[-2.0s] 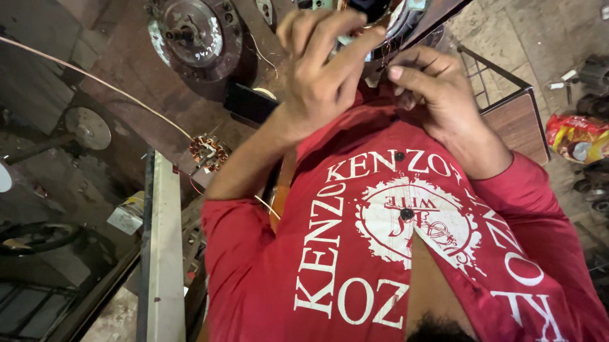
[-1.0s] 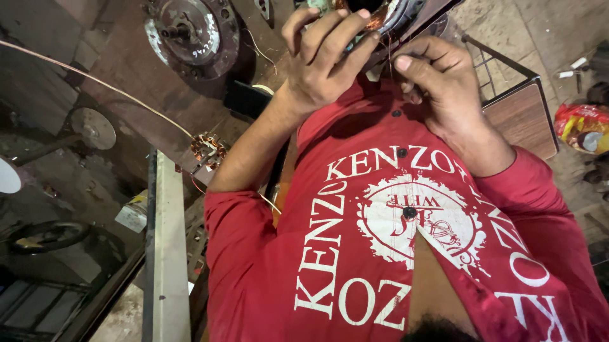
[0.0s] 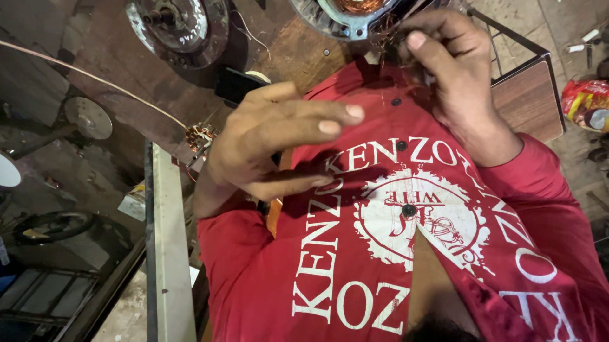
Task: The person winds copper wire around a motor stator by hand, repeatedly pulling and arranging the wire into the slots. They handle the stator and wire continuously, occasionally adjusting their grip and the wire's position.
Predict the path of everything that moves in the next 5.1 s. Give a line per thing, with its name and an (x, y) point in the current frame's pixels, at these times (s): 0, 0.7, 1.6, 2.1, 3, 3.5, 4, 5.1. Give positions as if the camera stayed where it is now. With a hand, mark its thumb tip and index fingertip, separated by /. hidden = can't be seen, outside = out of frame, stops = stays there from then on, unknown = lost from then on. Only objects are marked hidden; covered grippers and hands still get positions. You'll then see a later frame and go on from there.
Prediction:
thin copper wire: (383, 46) (436, 86) (490, 84) (466, 68) (491, 63) (504, 65) (511, 56) (537, 72)
left hand: (328, 183)/(331, 132) (336, 73)/(350, 55) (463, 90)/(493, 62) (462, 74)/(474, 58) (460, 67)/(475, 53) (449, 62)/(460, 47) (467, 115)/(487, 88) (507, 77)/(518, 63)
right hand: (412, 40)/(406, 30) (449, 98)/(451, 87) (513, 90)/(502, 86) (462, 79)/(461, 65) (505, 69)/(506, 57) (571, 64)/(553, 55) (553, 69)/(565, 54) (580, 70)/(581, 67)

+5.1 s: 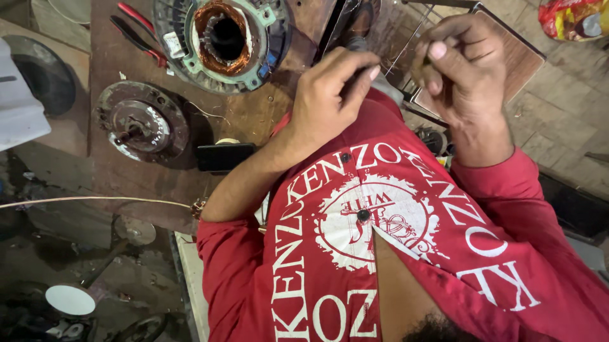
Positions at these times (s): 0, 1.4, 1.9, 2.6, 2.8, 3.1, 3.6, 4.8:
thin copper wire: (400, 57) (389, 43) (382, 55) (380, 52) (372, 54) (377, 56) (384, 50) (381, 42)
left hand: (375, 71)/(376, 57) (306, 45)/(320, 48) (382, 84)/(374, 55) (364, 66)/(351, 45) (365, 61)/(351, 44) (367, 63)/(354, 45) (324, 50)/(316, 42) (336, 95)/(344, 87)
right hand: (437, 43)/(437, 40) (424, 77)/(425, 53) (391, 64)/(399, 51) (399, 50)/(410, 34) (394, 55)/(397, 41) (395, 49)/(396, 38) (445, 22)/(441, 20) outside/(423, 0)

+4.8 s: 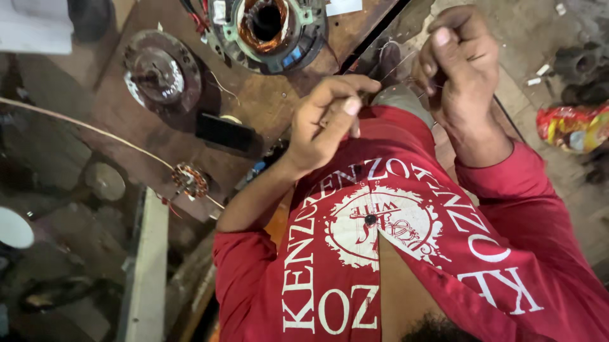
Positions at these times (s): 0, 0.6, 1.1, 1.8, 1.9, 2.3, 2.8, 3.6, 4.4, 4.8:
thin copper wire: (395, 65) (348, 100) (334, 111) (321, 123) (309, 120) (313, 128) (302, 133) (277, 137) (295, 96) (301, 107)
left hand: (349, 101)/(357, 96) (283, 238)/(288, 232) (332, 220)/(332, 214) (293, 135)/(304, 133) (290, 134)/(301, 133) (293, 130)/(304, 126) (275, 133)/(290, 128) (228, 176)/(242, 157) (307, 130)/(286, 108) (282, 143)/(292, 130)
right hand: (441, 35)/(436, 40) (379, 89)/(380, 75) (335, 145)/(329, 141) (343, 108)/(337, 101) (338, 110)/(331, 98) (325, 130)/(324, 125) (340, 96)/(330, 81) (344, 21)/(349, 31) (308, 75)/(315, 73) (317, 64)/(324, 56)

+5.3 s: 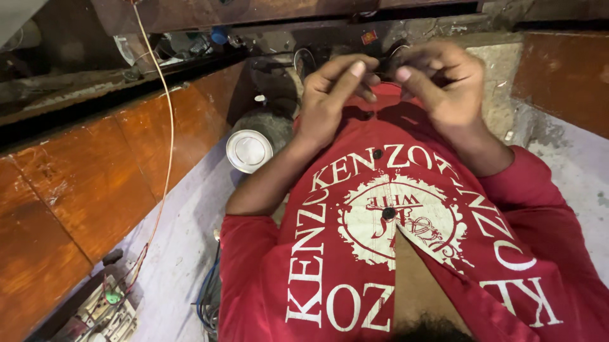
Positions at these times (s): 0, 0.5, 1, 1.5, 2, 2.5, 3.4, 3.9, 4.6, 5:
thin copper wire: (385, 74) (391, 50) (370, 61) (370, 71) (397, 65) (370, 67) (369, 69) (365, 93) (456, 44) (403, 93)
left hand: (356, 68)/(372, 62) (321, 55)/(337, 48) (333, 59)/(352, 50) (316, 50)/(338, 41) (325, 59)/(351, 52) (355, 79)/(363, 64) (325, 69)/(329, 67) (299, 93)/(321, 59) (345, 122)/(325, 38) (340, 97)/(332, 76)
right hand: (402, 72)/(409, 59) (444, 39)/(469, 7) (394, 100)/(397, 75) (406, 81)/(405, 80) (413, 84)/(413, 63) (379, 73)/(377, 71) (394, 75)/(393, 74) (411, 107)/(408, 97) (485, 34)/(481, 43) (498, 93)/(490, 90)

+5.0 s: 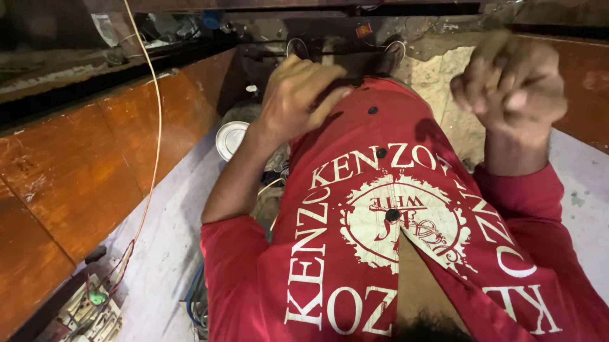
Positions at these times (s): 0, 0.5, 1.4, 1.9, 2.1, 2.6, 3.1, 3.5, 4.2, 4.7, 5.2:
thin copper wire: (415, 92) (340, 158) (272, 72) (285, 64) (271, 78) (302, 49) (340, 13) outside outside outside outside
left hand: (347, 92)/(340, 70) (289, 117)/(288, 101) (144, 151)/(174, 104) (143, 128)/(201, 97) (152, 118)/(201, 86) (257, 105)/(233, 68) (283, 48)/(274, 36) outside outside outside outside
right hand: (510, 97)/(504, 94) (411, 206)/(400, 197) (455, 10)/outside outside/(417, 12) (483, 30)/(471, 40) outside unknown

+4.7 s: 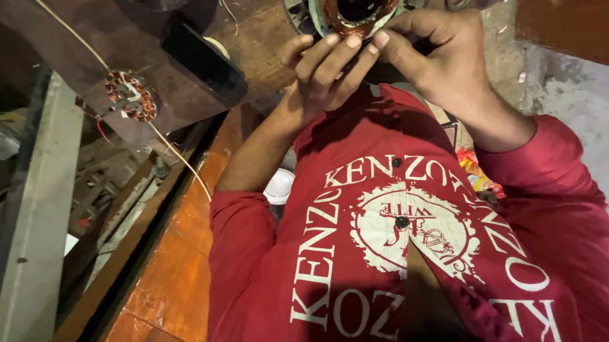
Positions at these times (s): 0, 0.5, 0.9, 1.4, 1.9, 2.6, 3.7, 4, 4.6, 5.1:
thin copper wire: (373, 32) (388, 49) (400, 63) (415, 79) (387, 65) (344, 85) (286, 154) (284, 173) (278, 192) (285, 198)
left hand: (365, 51)/(377, 46) (362, 48)/(376, 46) (366, 51)/(379, 49) (395, 108)/(418, 91) (354, 111)/(372, 92) (289, 209)/(301, 185) (258, 288)/(293, 247) (217, 270)/(233, 203) (200, 274)/(214, 168) (205, 262)/(185, 165)
right hand: (395, 33)/(385, 39) (495, 98)/(458, 114) (539, 108)/(519, 106) (461, 6)/(460, 11) (497, 48)/(506, 39) (387, 36)/(387, 33) (335, 92)/(332, 83) (321, 127)/(315, 119) (334, 207)/(322, 191) (365, 210)/(352, 200)

